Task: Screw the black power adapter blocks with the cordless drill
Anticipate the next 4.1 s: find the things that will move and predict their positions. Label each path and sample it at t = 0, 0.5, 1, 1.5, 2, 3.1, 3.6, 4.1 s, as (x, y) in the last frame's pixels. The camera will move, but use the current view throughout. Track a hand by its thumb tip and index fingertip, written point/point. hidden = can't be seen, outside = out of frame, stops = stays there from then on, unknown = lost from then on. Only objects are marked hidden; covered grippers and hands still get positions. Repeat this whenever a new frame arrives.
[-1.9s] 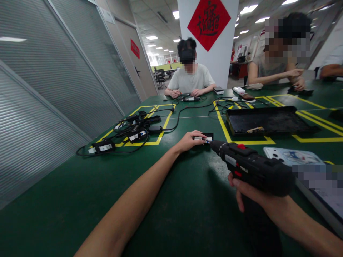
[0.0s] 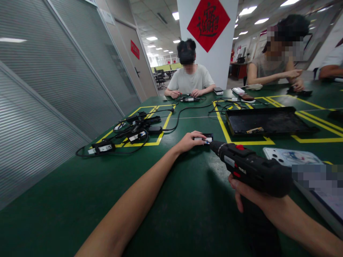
right hand: (234, 182)/(227, 185) (233, 179)/(226, 175) (230, 180)/(225, 178) (230, 180)/(225, 176) (230, 179)/(226, 179) (228, 180)/(227, 165) (230, 179)/(228, 171) (233, 179)/(227, 166)

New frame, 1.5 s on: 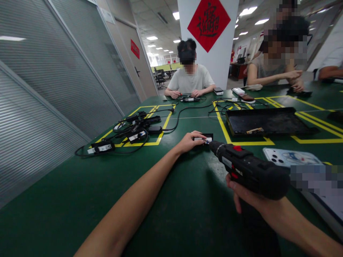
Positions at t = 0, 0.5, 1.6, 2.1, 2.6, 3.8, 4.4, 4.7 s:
right hand: (230, 180)/(226, 176) (230, 180)/(226, 180) (228, 180)/(227, 165) (230, 180)/(228, 172) (234, 179)/(227, 166) (233, 180)/(227, 174) (232, 180)/(227, 169) (232, 179)/(227, 170)

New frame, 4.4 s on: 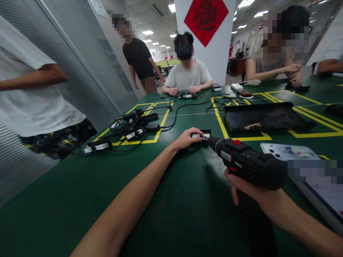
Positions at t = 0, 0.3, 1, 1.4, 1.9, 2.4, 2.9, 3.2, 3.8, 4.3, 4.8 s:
right hand: (229, 175)/(224, 165) (229, 174)/(224, 165) (230, 176)/(225, 158) (227, 174)/(226, 163) (227, 174)/(226, 159) (229, 175)/(224, 172) (228, 174)/(223, 163) (229, 176)/(224, 174) (229, 173)/(225, 155) (229, 175)/(224, 161) (229, 174)/(226, 159)

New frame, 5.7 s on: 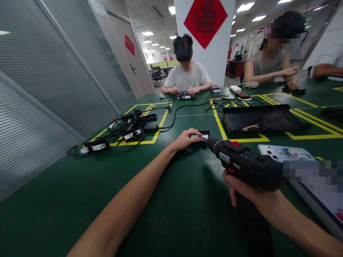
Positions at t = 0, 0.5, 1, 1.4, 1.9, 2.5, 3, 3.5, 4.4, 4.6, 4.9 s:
right hand: (225, 175)/(224, 164) (224, 177)/(223, 166) (222, 176)/(222, 163) (224, 175)/(222, 171) (224, 176)/(228, 194) (226, 174)/(222, 159) (225, 176)/(220, 173) (226, 175)/(222, 163) unknown

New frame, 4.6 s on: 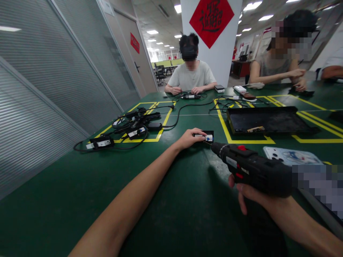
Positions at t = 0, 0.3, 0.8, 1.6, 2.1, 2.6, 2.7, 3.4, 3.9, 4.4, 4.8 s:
right hand: (234, 185)/(229, 164) (234, 183)/(230, 164) (232, 181)/(229, 173) (231, 181)/(230, 175) (229, 180)/(227, 168) (229, 180)/(229, 160) (230, 180)/(228, 162) (231, 180)/(226, 169) (231, 181)/(235, 197) (227, 180)/(228, 177) (229, 182)/(239, 205)

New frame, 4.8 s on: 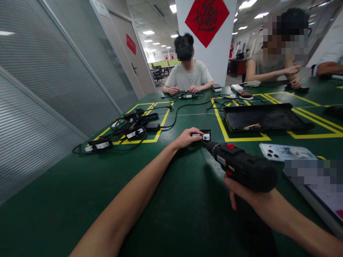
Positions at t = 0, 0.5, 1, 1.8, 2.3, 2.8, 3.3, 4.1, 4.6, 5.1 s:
right hand: (224, 179)/(233, 201) (226, 178)/(224, 183) (226, 179)/(222, 168) (227, 180)/(223, 179) (226, 180)/(225, 183) (226, 181)/(222, 173) (228, 180)/(223, 173) (224, 178)/(224, 168) (223, 178)/(224, 159) (224, 177)/(225, 154)

